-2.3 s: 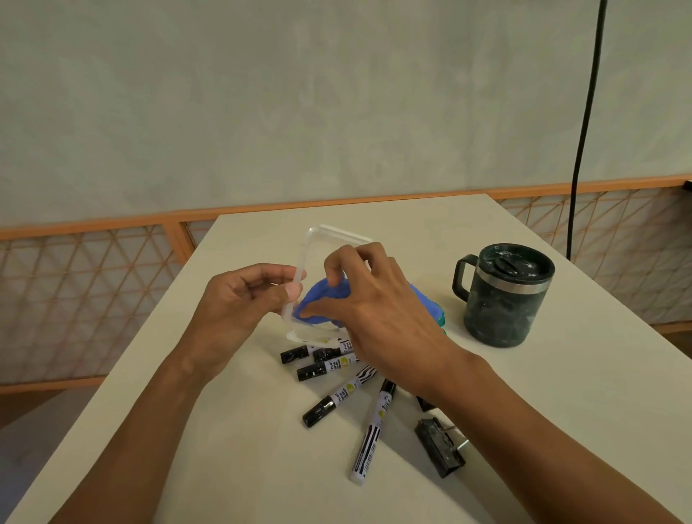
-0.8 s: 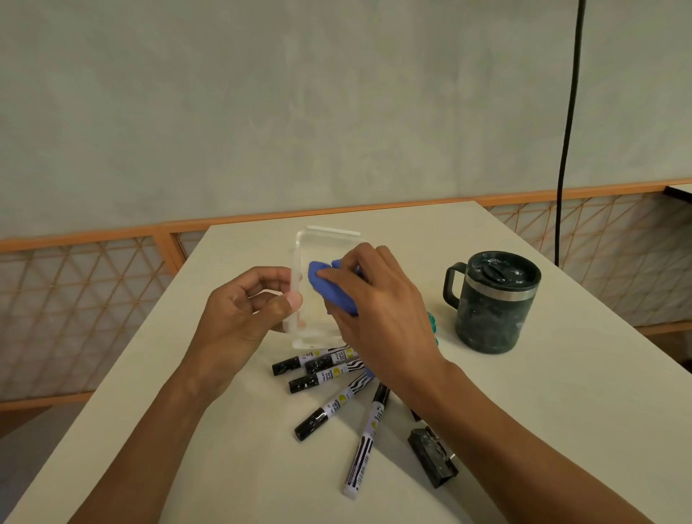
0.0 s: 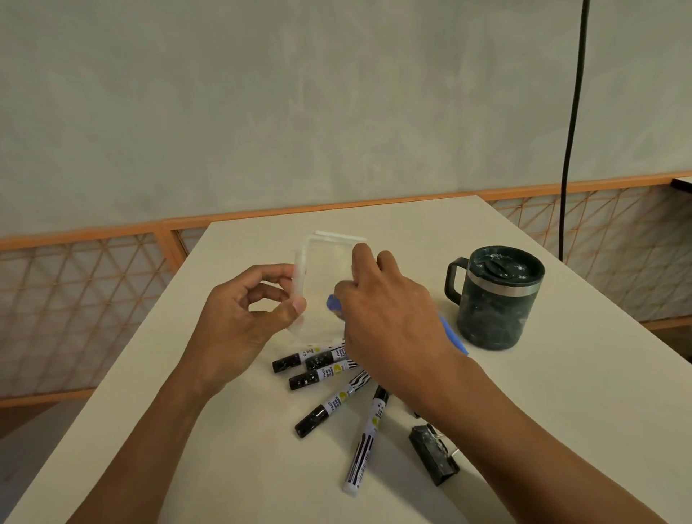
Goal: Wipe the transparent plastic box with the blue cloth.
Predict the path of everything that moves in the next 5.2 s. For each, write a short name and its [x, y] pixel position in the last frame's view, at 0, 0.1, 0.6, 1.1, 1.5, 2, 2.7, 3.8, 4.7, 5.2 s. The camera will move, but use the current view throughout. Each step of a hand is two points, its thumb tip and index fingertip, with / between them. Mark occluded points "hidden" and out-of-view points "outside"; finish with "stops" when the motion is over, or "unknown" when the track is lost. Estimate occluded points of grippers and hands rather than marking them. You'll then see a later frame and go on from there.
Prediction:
blue cloth: [335, 305] [330, 317] [315, 306] [322, 310] [320, 309] [348, 294] [347, 296] [354, 286] [357, 304] [373, 288]
clear plastic lid with white latches: [327, 281] [324, 282] [322, 275] [325, 270] [319, 267] [310, 266] [295, 302] [301, 305] [280, 270] [293, 263]
left hand: [303, 300]/[297, 274] [302, 297]/[292, 272] [290, 295]/[290, 268] [301, 298]/[296, 265] [293, 290]/[287, 259] [283, 281]/[277, 253] [292, 349]/[284, 255] [312, 357]/[286, 262] [305, 316]/[250, 236] [293, 319]/[253, 247]
right hand: [351, 308]/[348, 303] [343, 317]/[338, 309] [336, 325]/[292, 302] [328, 321]/[311, 304] [312, 311]/[302, 301] [356, 299]/[337, 293] [385, 306]/[344, 310] [365, 293]/[339, 269] [349, 310]/[340, 280] [370, 295]/[361, 253]

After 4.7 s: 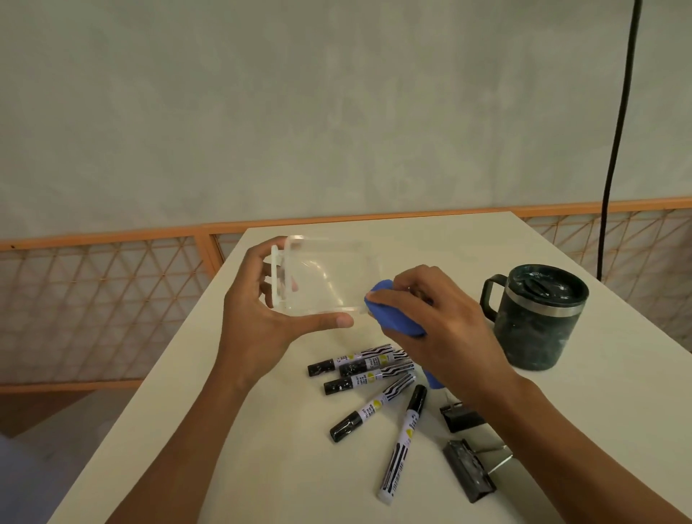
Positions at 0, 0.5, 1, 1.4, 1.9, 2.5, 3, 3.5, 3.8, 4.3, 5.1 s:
blue cloth: [395, 314] [411, 300] [401, 292] [426, 328] [429, 332] [395, 334] [408, 308] [380, 303] [367, 319] [369, 320] [391, 303]
clear plastic lid with white latches: [324, 278] [336, 272] [339, 266] [358, 290] [358, 301] [343, 286] [337, 285] [342, 284] [340, 279] [350, 271] [348, 285]
left hand: [346, 323]/[298, 245] [333, 325]/[300, 254] [340, 317]/[297, 249] [345, 316]/[326, 275] [311, 301]/[318, 294] [313, 293]/[316, 289] [314, 291]/[316, 286] [330, 295]/[330, 280] [333, 294]/[335, 280] [334, 298]/[342, 280] [335, 296]/[341, 286]
right hand: [386, 320]/[380, 290] [406, 306]/[401, 265] [406, 301]/[392, 261] [420, 293]/[402, 271] [413, 286]/[401, 273] [390, 303]/[382, 268] [404, 297]/[398, 267] [383, 312]/[371, 281] [367, 317]/[360, 293] [365, 324]/[364, 296] [379, 302]/[389, 281]

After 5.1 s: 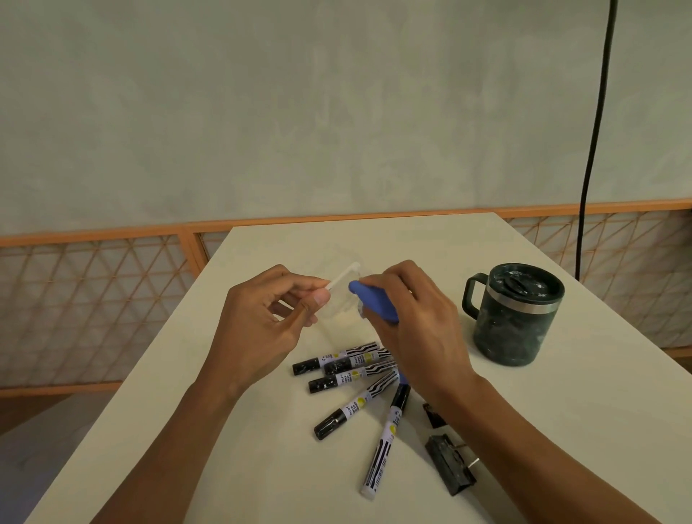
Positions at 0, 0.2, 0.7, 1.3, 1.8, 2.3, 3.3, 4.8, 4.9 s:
blue cloth: [375, 301] [374, 305] [382, 294] [386, 307] [352, 314] [373, 324] [397, 323] stops
clear plastic lid with white latches: [333, 283] [334, 282] [342, 284] [326, 294] [322, 291] [285, 271] [230, 312] [208, 302] [209, 302]
left hand: [320, 294]/[326, 285] [309, 285]/[314, 278] [313, 285]/[322, 272] [309, 290]/[312, 285] [306, 285]/[310, 280] [282, 279]/[282, 278] [250, 331]/[206, 289] [234, 301]/[180, 296] [234, 300]/[180, 295]
right hand: [363, 300]/[374, 280] [366, 311]/[370, 279] [387, 287]/[371, 278] [380, 296]/[378, 267] [359, 310]/[341, 283] [377, 313]/[354, 288] [391, 300]/[382, 274] [393, 285]/[399, 267] [393, 286]/[401, 267]

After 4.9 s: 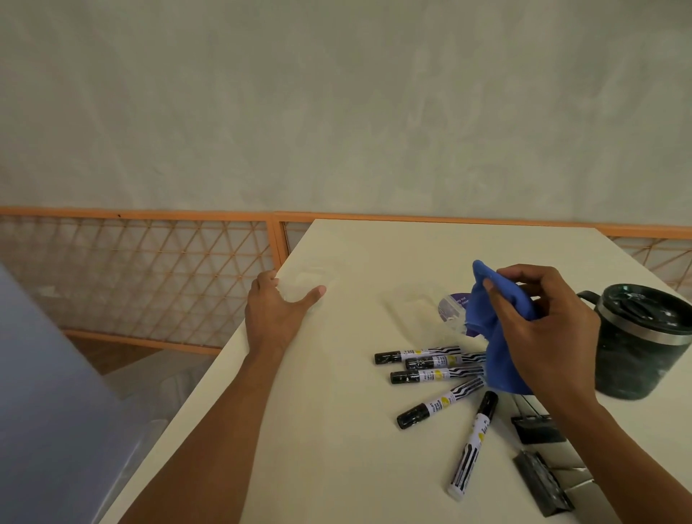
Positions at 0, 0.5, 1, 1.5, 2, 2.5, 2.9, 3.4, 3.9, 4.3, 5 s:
blue cloth: [495, 324] [494, 327] [492, 327] [501, 325] [502, 325] [499, 325] [480, 332] [482, 324] [448, 316] [461, 308] [461, 311]
clear plastic lid with white latches: [304, 283] [305, 283] [304, 283] [322, 287] stops
transparent plastic box: [421, 312] [421, 312] [421, 312] [421, 312] [421, 312] [420, 283] [433, 285] [426, 281] [419, 283] stops
left hand: [325, 285]/[276, 275] [326, 282]/[277, 274] [325, 283]/[277, 277] [385, 299]/[339, 264] [436, 335]/[395, 273] [414, 286]/[386, 273] [409, 301]/[402, 281] [410, 294]/[402, 276] [404, 292]/[385, 274] [415, 302]/[389, 272] [415, 307]/[388, 269]
right hand: [494, 291]/[505, 272] [492, 292]/[499, 274] [491, 293]/[499, 274] [501, 289]/[510, 273] [503, 288]/[509, 276] [501, 288]/[506, 276] [480, 300]/[481, 275] [481, 300]/[481, 270] [447, 325]/[442, 286] [459, 312]/[461, 278] [455, 312]/[456, 284]

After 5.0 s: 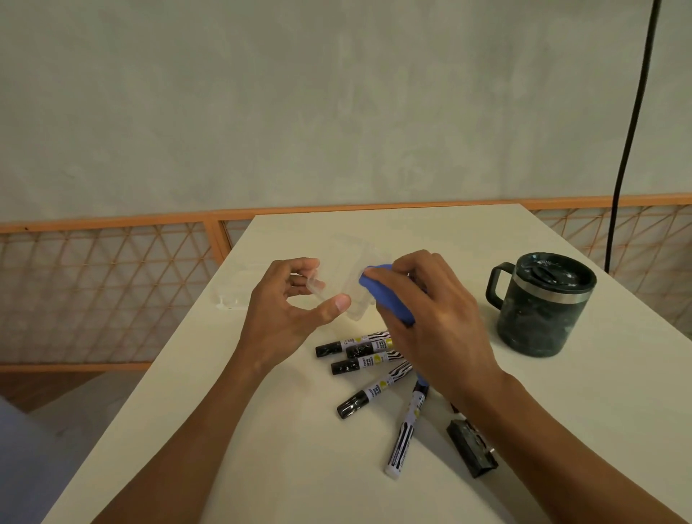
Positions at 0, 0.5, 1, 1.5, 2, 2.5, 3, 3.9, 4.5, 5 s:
blue cloth: [387, 295] [384, 305] [405, 316] [387, 317] [413, 308] [397, 302] [393, 316] [391, 318] [393, 317] [396, 305]
transparent plastic box: [346, 277] [338, 269] [335, 266] [329, 265] [346, 271] [339, 283] [328, 271] [321, 268] [335, 278] [347, 292]
left hand: [343, 296]/[319, 260] [345, 296]/[303, 253] [353, 307]/[301, 247] [343, 302]/[295, 249] [342, 301]/[320, 257] [347, 323]/[319, 255] [344, 323]/[299, 245] [343, 319]/[294, 238] [344, 334]/[310, 233] [344, 353]/[328, 249]
right hand: [382, 296]/[381, 269] [382, 298]/[380, 278] [386, 288]/[394, 285] [375, 312]/[360, 290] [401, 280]/[404, 254] [385, 294]/[383, 271] [386, 299]/[364, 277] [375, 302]/[369, 277] [398, 293]/[372, 272] [405, 287]/[380, 267]

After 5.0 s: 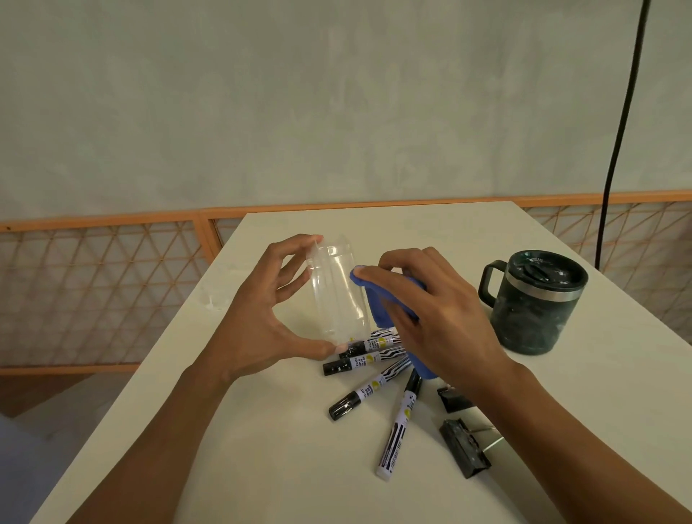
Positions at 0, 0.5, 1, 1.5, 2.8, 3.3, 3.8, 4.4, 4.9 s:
blue cloth: [387, 305] [383, 325] [385, 325] [393, 315] [397, 319] [406, 312] [408, 324] [389, 333] [390, 309]
transparent plastic box: [338, 292] [330, 291] [337, 321] [338, 324] [331, 311] [339, 315] [349, 331] [350, 291] [337, 290]
left hand: [335, 354]/[318, 248] [331, 343]/[315, 241] [325, 368]/[334, 269] [332, 378]/[344, 272] [326, 364]/[329, 258] [326, 369]/[336, 265] [334, 385]/[355, 279] [348, 350]/[335, 237] [336, 307]/[310, 242]
right hand: [396, 287]/[371, 266] [385, 305]/[357, 291] [374, 311]/[353, 290] [376, 304]/[369, 282] [392, 295]/[366, 276] [400, 274]/[386, 251] [398, 285]/[376, 277] [374, 281]/[383, 253] [388, 280]/[382, 254]

